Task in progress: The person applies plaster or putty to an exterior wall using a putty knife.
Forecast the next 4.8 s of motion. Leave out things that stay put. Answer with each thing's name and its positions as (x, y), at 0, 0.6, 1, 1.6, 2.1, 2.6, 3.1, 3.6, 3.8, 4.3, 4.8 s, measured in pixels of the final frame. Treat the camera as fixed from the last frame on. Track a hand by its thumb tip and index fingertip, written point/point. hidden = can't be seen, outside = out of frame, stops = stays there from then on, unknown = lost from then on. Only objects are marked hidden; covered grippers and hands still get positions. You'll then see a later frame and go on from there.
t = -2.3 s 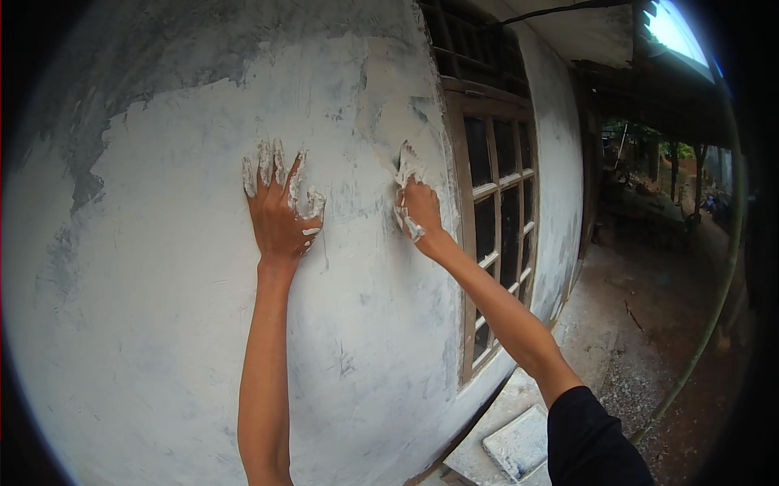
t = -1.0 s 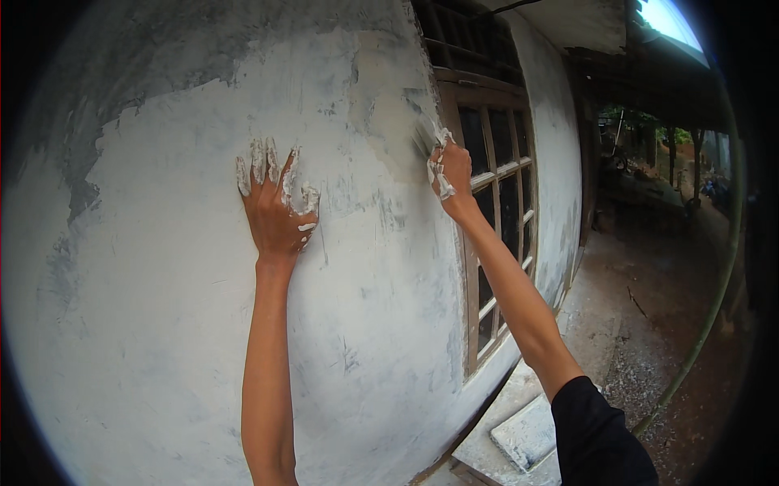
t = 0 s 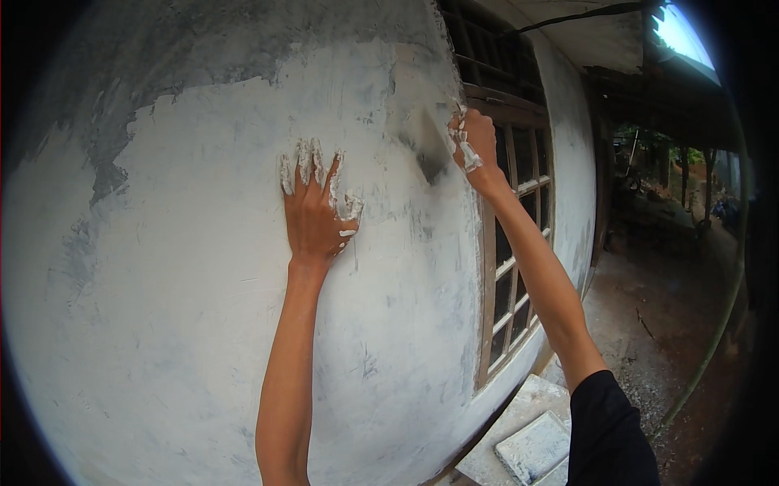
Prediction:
plaster-covered putty knife: (455, 114) (455, 71) (379, 93) (394, 125) (392, 173) (386, 188) (414, 168) (425, 194) (441, 209) (452, 184) (460, 136)
left hand: (351, 216)/(336, 156) (351, 218)/(338, 158) (341, 217)/(331, 161) (345, 223)/(329, 160) (345, 221)/(331, 160) (346, 220)/(331, 161) (339, 219)/(330, 161) (344, 219)/(335, 158) (340, 219)/(331, 160) (338, 205)/(328, 162) (339, 211)/(325, 165)
right hand: (448, 125)/(451, 129) (449, 82)/(451, 83) (394, 106)/(400, 109) (408, 137)/(407, 124) (407, 195)/(405, 172) (397, 220)/(393, 194) (415, 202)/(416, 178) (430, 229)/(432, 208) (443, 236)/(445, 213) (446, 219)/(452, 191) (462, 161)/(459, 146)

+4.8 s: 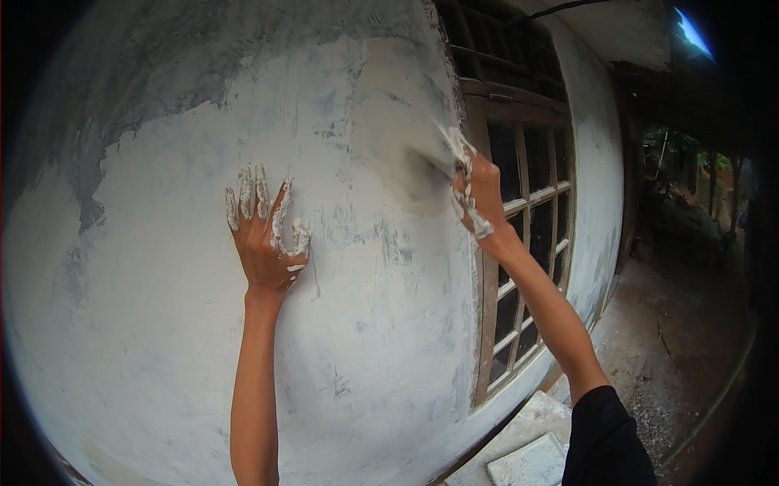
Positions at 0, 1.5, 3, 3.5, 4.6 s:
plaster-covered putty knife: (455, 142) (454, 95) (431, 93) (437, 126) (431, 206)
right hand: (458, 172)/(454, 154) (466, 133)/(460, 107) (441, 130)/(433, 108) (450, 179)/(442, 150) (436, 249)/(428, 225)

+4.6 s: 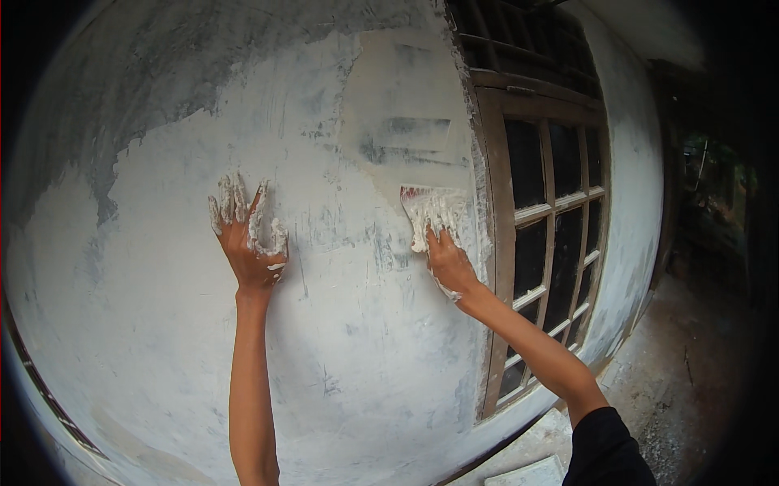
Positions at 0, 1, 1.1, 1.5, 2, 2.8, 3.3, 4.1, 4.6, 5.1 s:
plaster-covered putty knife: (432, 209) (454, 183) (444, 199) (443, 204) (428, 218) (435, 215) (423, 204) (409, 245) (419, 40) (430, 54)
right hand: (436, 255)/(428, 229) (446, 233)/(449, 199) (440, 238)/(443, 208) (450, 245)/(448, 209) (433, 258)/(431, 223) (430, 259)/(427, 234) (427, 245)/(421, 219) (419, 278)/(413, 251) (430, 67)/(426, 57) (443, 96)/(431, 66)

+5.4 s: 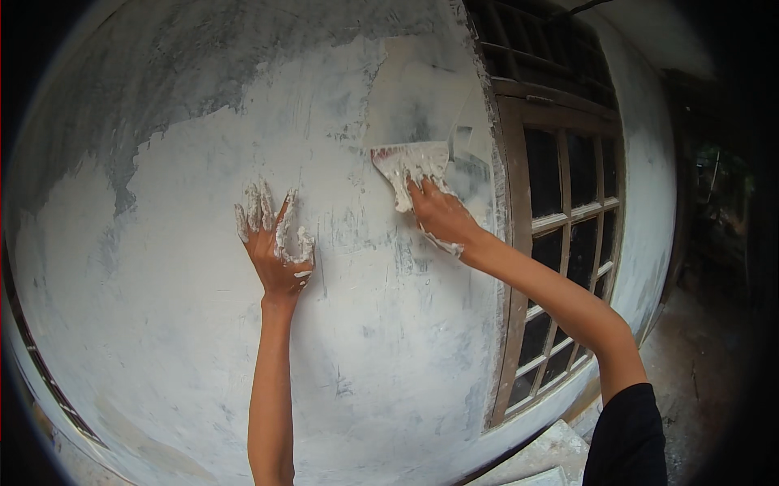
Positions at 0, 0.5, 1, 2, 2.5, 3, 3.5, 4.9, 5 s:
plaster-covered putty knife: (411, 165) (453, 115) (438, 66) (497, 63) (491, 82) (499, 103) (511, 141) (410, 161) (423, 148)
left hand: (321, 235)/(291, 196) (314, 234)/(292, 197) (317, 232)/(295, 196) (320, 239)/(294, 199) (316, 238)/(297, 201) (315, 240)/(299, 201) (320, 242)/(296, 200) (296, 238)/(284, 201) (300, 238)/(285, 201)
right hand: (429, 205)/(417, 178) (461, 152)/(459, 127) (444, 107)/(445, 82) (501, 72)/(503, 62) (497, 87)/(508, 79) (503, 105)/(514, 99) (527, 129)/(531, 126) (427, 194)/(420, 166) (438, 175)/(431, 149)

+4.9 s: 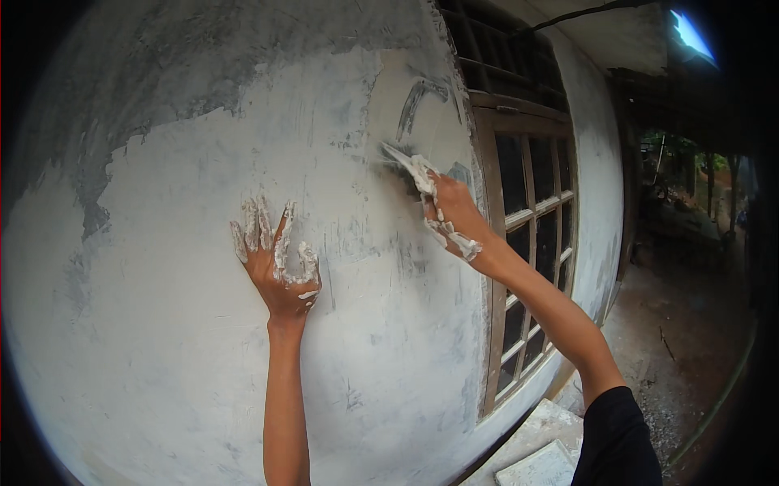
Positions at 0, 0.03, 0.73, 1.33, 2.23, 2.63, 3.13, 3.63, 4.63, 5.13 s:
plaster-covered putty knife: (413, 166) (427, 153) (498, 116) (479, 121) (477, 125) (481, 124) (486, 108) (472, 104) (416, 149) (410, 146)
left hand: (303, 248)/(290, 208) (308, 248)/(290, 208) (306, 247)/(291, 209) (302, 243)/(288, 210) (297, 244)/(282, 213) (313, 234)/(294, 201) (298, 245)/(282, 212) (300, 242)/(284, 210) (307, 251)/(288, 213) (310, 249)/(291, 210)
right hand: (430, 198)/(423, 171) (441, 180)/(434, 155) (512, 123)/(510, 118) (494, 108)/(488, 110) (485, 111)/(480, 112) (489, 108)/(483, 112) (501, 94)/(494, 96) (485, 90)/(480, 88) (434, 168)/(433, 157) (426, 169)/(426, 158)

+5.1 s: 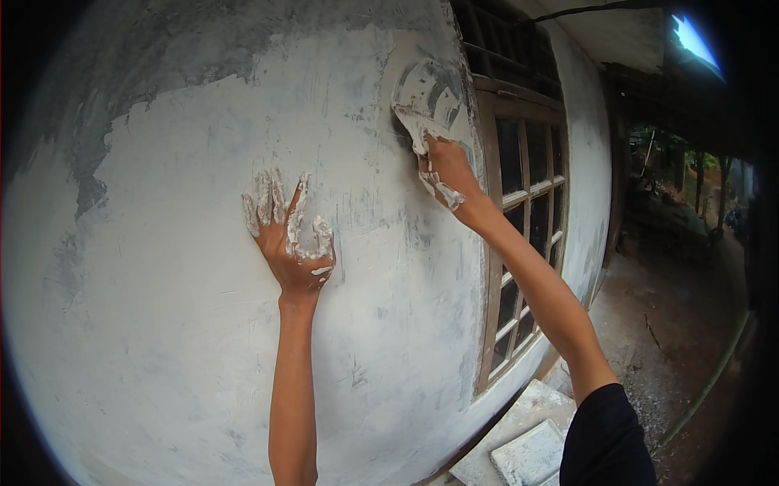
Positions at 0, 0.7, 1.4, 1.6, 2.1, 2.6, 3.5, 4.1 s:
plaster-covered putty knife: (416, 125) (459, 86) (465, 60) (429, 107) (437, 82) (459, 58) (457, 113) (486, 222)
left hand: (323, 222)/(305, 182) (321, 226)/(302, 184) (324, 224)/(307, 184) (319, 224)/(303, 187) (321, 221)/(308, 185) (313, 224)/(300, 189) (307, 220)/(294, 185) (364, 258)/(357, 230)
right hand: (431, 148)/(431, 138) (462, 112)/(461, 104) (470, 82)/(471, 76) (443, 133)/(440, 118) (445, 111)/(444, 102) (472, 84)/(463, 60) (465, 143)/(459, 118) (520, 224)/(500, 218)

